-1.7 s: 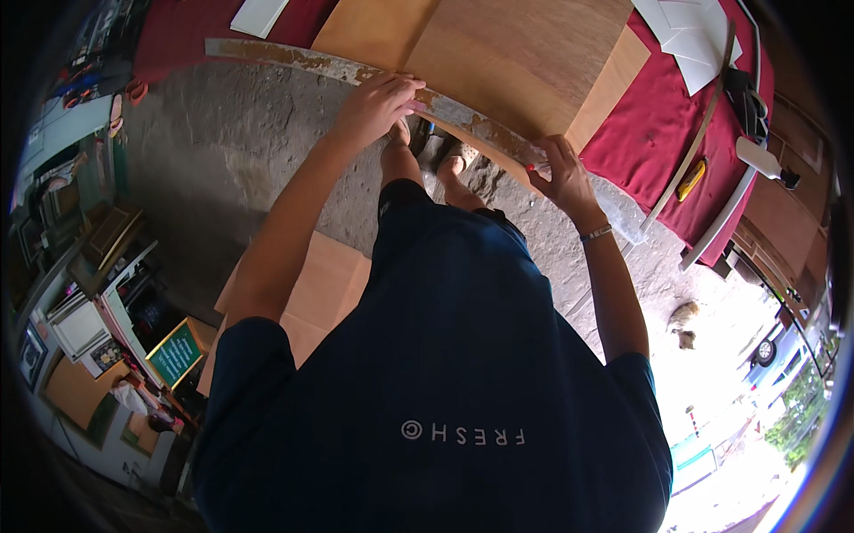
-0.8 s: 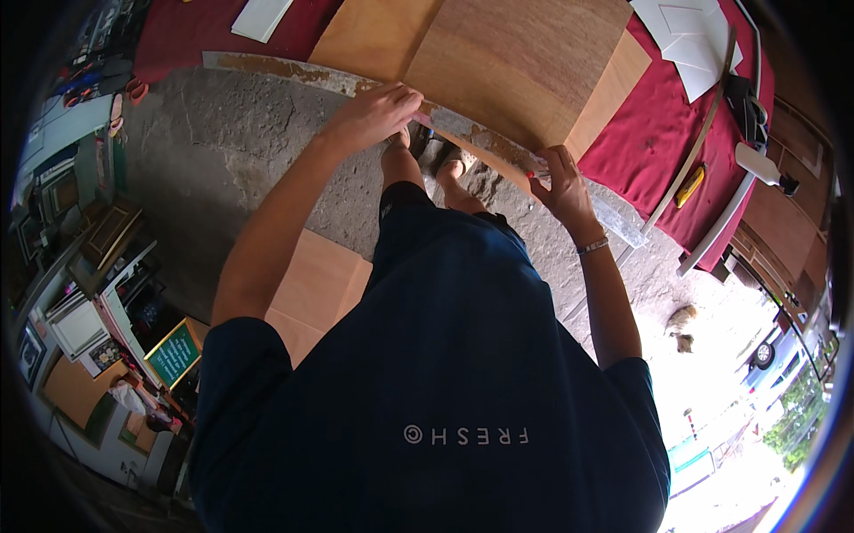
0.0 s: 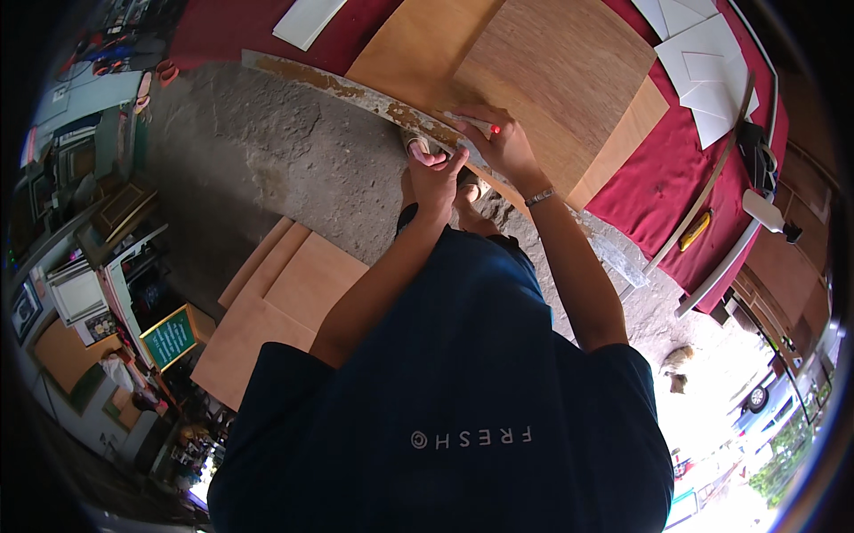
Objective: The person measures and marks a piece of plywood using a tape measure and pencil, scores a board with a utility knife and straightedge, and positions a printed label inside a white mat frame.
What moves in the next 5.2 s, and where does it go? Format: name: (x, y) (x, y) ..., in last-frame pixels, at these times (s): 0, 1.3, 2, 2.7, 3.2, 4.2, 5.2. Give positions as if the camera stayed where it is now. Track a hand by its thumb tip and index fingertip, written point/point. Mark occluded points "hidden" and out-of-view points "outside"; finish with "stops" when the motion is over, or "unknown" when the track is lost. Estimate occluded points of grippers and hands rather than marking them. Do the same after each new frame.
long worn metal straightedge: (447, 137) (487, 198) (692, 140) (698, 143) stops
small dark plywood sheet: (554, 87) (554, 87) (544, 83) (569, 98) (574, 103) (562, 106) (562, 106)
pen with red end: (476, 124) (570, 280) (591, 276) (593, 243) (616, 227) (667, 233) (637, 160)
yellow and black tape measure: hidden outside outside outside outside outside (574, 47)
translucent pen cap: (416, 149) hidden (473, 66) outside (500, 1) outside outside
left hand: (465, 151)/(437, 149) (391, 148)/(384, 157) (502, 96)/(463, 63) (496, 17)/outside (503, 28)/outside outside (602, 74)/(578, 23)
right hand: (459, 126)/(456, 113) (564, 281)/(574, 271) (581, 267)/(594, 273) (592, 228)/(597, 232) (606, 211)/(613, 212) (672, 215)/(663, 210) (618, 134)/(632, 130)

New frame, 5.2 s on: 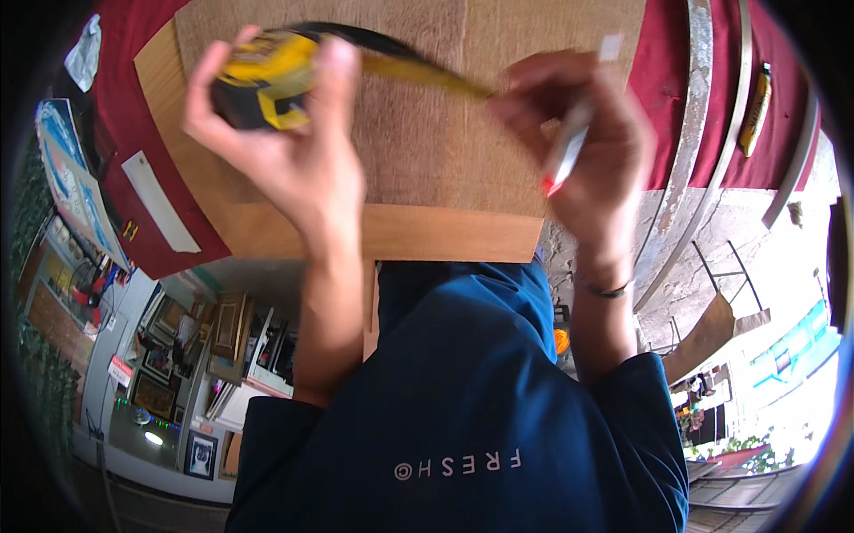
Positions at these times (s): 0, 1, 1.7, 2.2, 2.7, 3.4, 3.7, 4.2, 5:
pen with red end: (571, 136) (641, 82) (629, 77) (623, 73) (608, 66) (601, 62) (694, 165) (568, 205) (571, 198)
yellow and black tape measure: (267, 83) (232, 21) (236, 26) (240, 27) (241, 30) (244, 29) (254, 46) (263, 140) (260, 139)
left hand: (347, 51)/(224, 51) (291, 2)/(216, 15) (295, 5)/(215, 21) (295, 5)/(220, 19) (298, 3)/(220, 19) (301, 5)/(221, 18) (308, 31)/(227, 35) (308, 118)/(236, 120) (310, 115)/(238, 122)
right hand: (499, 107)/(523, 70) (605, 34)/(607, 21) (585, 39)/(572, 30) (580, 34)/(569, 29) (559, 27)/(546, 19) (557, 25)/(542, 19) (645, 110)/(633, 112) (544, 174)/(544, 165) (542, 160)/(536, 152)

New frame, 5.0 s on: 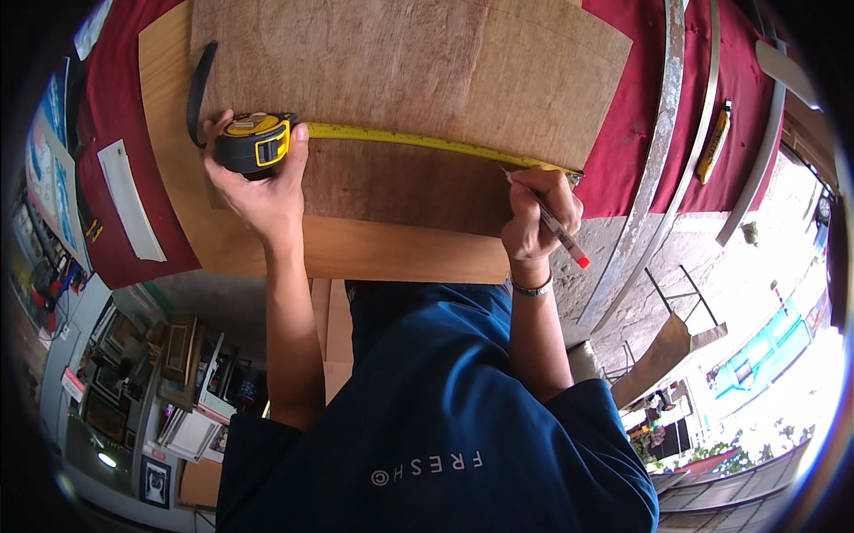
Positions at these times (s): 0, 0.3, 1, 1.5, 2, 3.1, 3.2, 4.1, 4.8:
long worn metal straightedge: (663, 123) (663, 123) (663, 123) (663, 123) (657, 64) (447, 14) (378, 57) (283, 142) (288, 165)
small dark plywood sheet: (400, 100) (400, 100) (400, 100) (400, 100) (400, 100) (296, 145) (296, 164) (265, 193) (275, 189)
pen with red end: (548, 220) (531, 219) (523, 215) (629, 229) (610, 252) (528, 311) (506, 310) (444, 300) (430, 293)
yellow and black tape measure: (254, 144) (257, 143) (257, 146) (255, 140) hidden outside outside outside hidden
right hand: (522, 186)/(518, 179) (509, 185)/(504, 177) (497, 182)/(494, 177) (621, 189)/(612, 178) (595, 232)/(630, 227) (507, 301)/(525, 291) (482, 302)/(500, 292) (421, 291)/(442, 281) (403, 284)/(426, 266)

